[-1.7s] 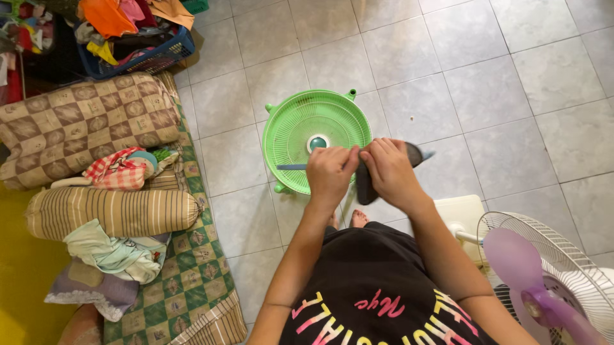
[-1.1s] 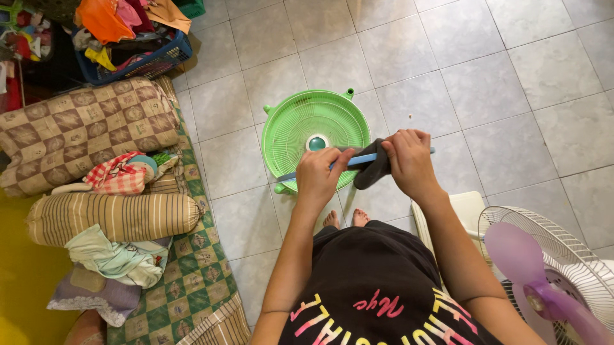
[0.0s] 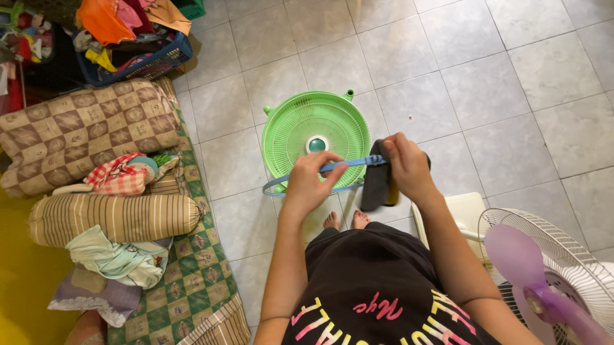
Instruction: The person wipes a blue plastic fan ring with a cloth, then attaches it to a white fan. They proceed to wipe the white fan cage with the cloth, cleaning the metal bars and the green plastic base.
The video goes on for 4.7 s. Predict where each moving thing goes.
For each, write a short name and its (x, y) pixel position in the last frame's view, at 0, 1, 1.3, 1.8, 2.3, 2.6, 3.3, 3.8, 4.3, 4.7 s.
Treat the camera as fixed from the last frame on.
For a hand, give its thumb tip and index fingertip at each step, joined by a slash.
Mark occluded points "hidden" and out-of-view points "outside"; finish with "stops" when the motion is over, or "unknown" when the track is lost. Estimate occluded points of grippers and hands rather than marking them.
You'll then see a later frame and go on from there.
blue plastic fan ring: (345, 174) (351, 162) (353, 157) (354, 158) (349, 163) (348, 156) (341, 164) (337, 161) (329, 163) (334, 165)
dark grey and yellow cloth: (380, 180) (392, 181) (386, 169) (395, 167) (400, 158) (391, 163) (363, 175) (362, 166) (377, 165) (373, 170)
left hand: (349, 167)/(340, 163) (361, 168)/(357, 160) (348, 164)/(345, 155) (337, 163)/(334, 159) (344, 151)/(334, 160) (312, 148)/(308, 157) (339, 146)/(329, 160) (313, 140)/(308, 158) (302, 142)/(294, 160) (323, 147)/(313, 164)
right hand: (387, 141)/(388, 146) (378, 165)/(377, 163) (382, 156)/(385, 161) (383, 152)/(387, 154) (366, 158)/(366, 153) (388, 150)/(390, 150) (367, 158)/(366, 153) (373, 147)/(372, 146) (383, 144)/(379, 146) (381, 151)/(377, 151)

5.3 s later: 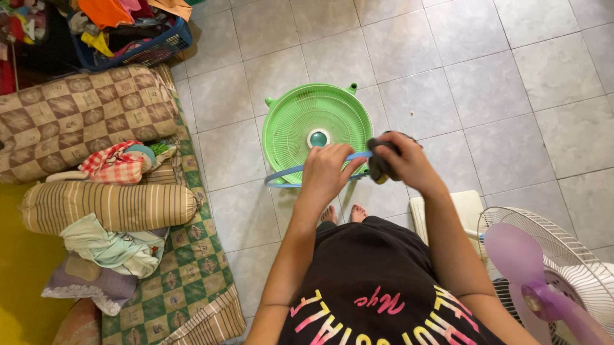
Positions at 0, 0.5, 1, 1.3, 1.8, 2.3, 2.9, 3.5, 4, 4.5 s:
blue plastic fan ring: (345, 167) (352, 160) (352, 159) (303, 152) (356, 162) (355, 163) (344, 178) (303, 131) (270, 125) (327, 165)
dark grey and yellow cloth: (382, 163) (379, 163) (397, 164) (374, 171) (403, 158) (405, 153) (417, 147) (365, 159) (338, 156) (352, 152)
left hand: (366, 160)/(352, 156) (368, 156)/(355, 157) (349, 160)/(342, 160) (366, 163)/(359, 160) (366, 164)/(354, 164) (367, 168)/(355, 165) (312, 155)/(317, 148) (253, 144)/(255, 136) (241, 141)/(237, 135) (371, 133)/(365, 102)
right hand: (379, 150)/(379, 147) (379, 154)/(378, 151) (396, 154)/(397, 152) (367, 152)/(372, 158) (386, 137)/(387, 150) (390, 136)/(386, 144) (471, 125)/(443, 129) (381, 125)/(379, 128) (342, 136)/(348, 131) (407, 143)/(403, 143)

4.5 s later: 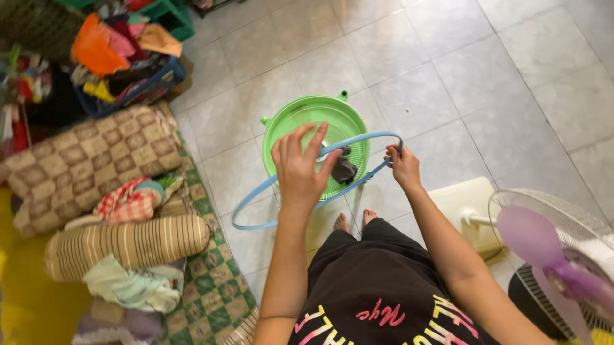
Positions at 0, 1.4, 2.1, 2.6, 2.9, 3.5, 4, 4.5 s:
blue plastic fan ring: (319, 179) (465, 287) (535, 277) (541, 280) (545, 284) (548, 285) (613, 335) outside
left hand: (335, 154)/(322, 128) (470, 224)/(469, 223) (507, 210)/(505, 211) (503, 209)/(502, 213) (510, 210)/(508, 215) (505, 195)/(502, 192) (568, 235)/(587, 219) (602, 293)/(604, 255)
right hand: (392, 147)/(388, 148) (515, 301)/(511, 294) (563, 290)/(555, 280) (564, 292)/(551, 281) (570, 290)/(559, 280) outside outside outside

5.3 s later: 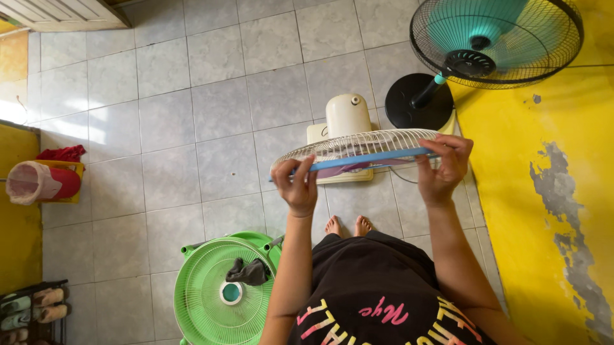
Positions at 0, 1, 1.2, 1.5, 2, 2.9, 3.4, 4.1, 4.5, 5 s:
blue plastic fan ring: (363, 161) (362, 141) (361, 140) (365, 134) (378, 126) (360, 154) (345, 150) (330, 159) (312, 195) (312, 195)
left hand: (317, 165)/(311, 158) (282, 171)/(280, 169) (284, 170)/(282, 169) (292, 164)/(290, 162) (421, 144)/(425, 127) (339, 165)/(349, 163) (266, 170)/(262, 159) (278, 180)/(277, 179) (288, 217)/(286, 215) (257, 259)/(254, 257)
right hand: (413, 150)/(422, 143) (436, 140)/(440, 136) (436, 139)/(439, 136) (433, 130)/(437, 127) (454, 123)/(460, 114) (445, 147)/(449, 148) (433, 142)/(437, 140) (384, 152)/(384, 154) (289, 204)/(293, 203) (247, 274)/(246, 270)

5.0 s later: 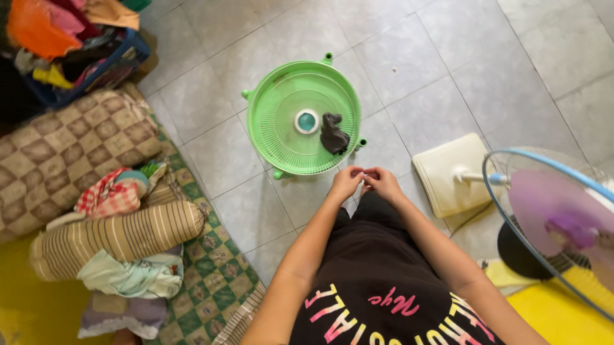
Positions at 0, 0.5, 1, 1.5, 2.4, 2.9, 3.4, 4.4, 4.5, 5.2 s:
dark grey and yellow cloth: (334, 135) (346, 162) (360, 157) (376, 161) (392, 199) (379, 187) (363, 192) (408, 184) (410, 188) (362, 194)
white wire fan grille with teal center cap: (307, 122) (320, 145) (319, 152) (333, 132) (368, 129) (364, 125) (379, 126) (371, 118) (369, 115) (358, 111)
left hand: (365, 171)/(363, 166) (316, 189)/(315, 192) (313, 194)/(304, 189) (308, 220)/(298, 198) (317, 219)/(314, 198) (316, 215)/(313, 197) (310, 202)/(317, 191) (296, 198)/(307, 187) (295, 196)/(306, 185) (282, 189)/(293, 179)
right hand: (359, 172)/(358, 167) (335, 151)/(344, 139) (355, 146)/(355, 138) (379, 184)/(375, 171) (393, 195)/(392, 185) (385, 184)/(378, 160) (350, 208)/(345, 197) (382, 212)/(383, 204) (373, 222)/(370, 215) (342, 236)/(343, 220)

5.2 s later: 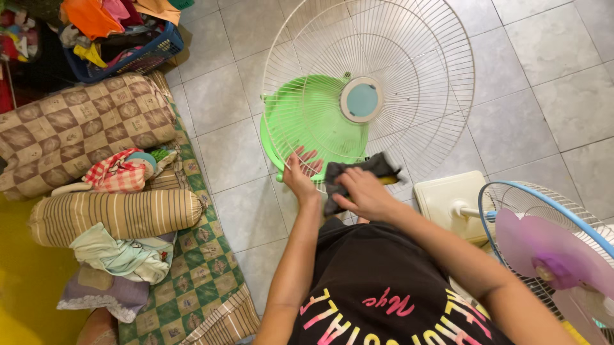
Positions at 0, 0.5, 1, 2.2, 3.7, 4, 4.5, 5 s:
dark grey and yellow cloth: (357, 177) (355, 173) (346, 173) (357, 176) (387, 157) (381, 156) (370, 162) (353, 186)
white wire fan grille with teal center cap: (362, 100) (345, 99) (364, 108) (370, 95) (373, 92) (354, 83) (350, 90) (357, 93)
left hand: (290, 153)/(300, 146) (310, 167)/(318, 159) (306, 170)/(318, 162) (296, 162)/(318, 153) (298, 158)/(319, 149) (282, 157)/(305, 146) (275, 152)/(298, 145) (288, 162)/(308, 155)
right hand: (339, 200)/(341, 186) (351, 197)/(345, 187) (341, 182)/(339, 171) (342, 190)/(337, 180) (365, 169)/(356, 164) (378, 168)/(373, 165) (377, 178)/(376, 167) (348, 208)/(354, 188)

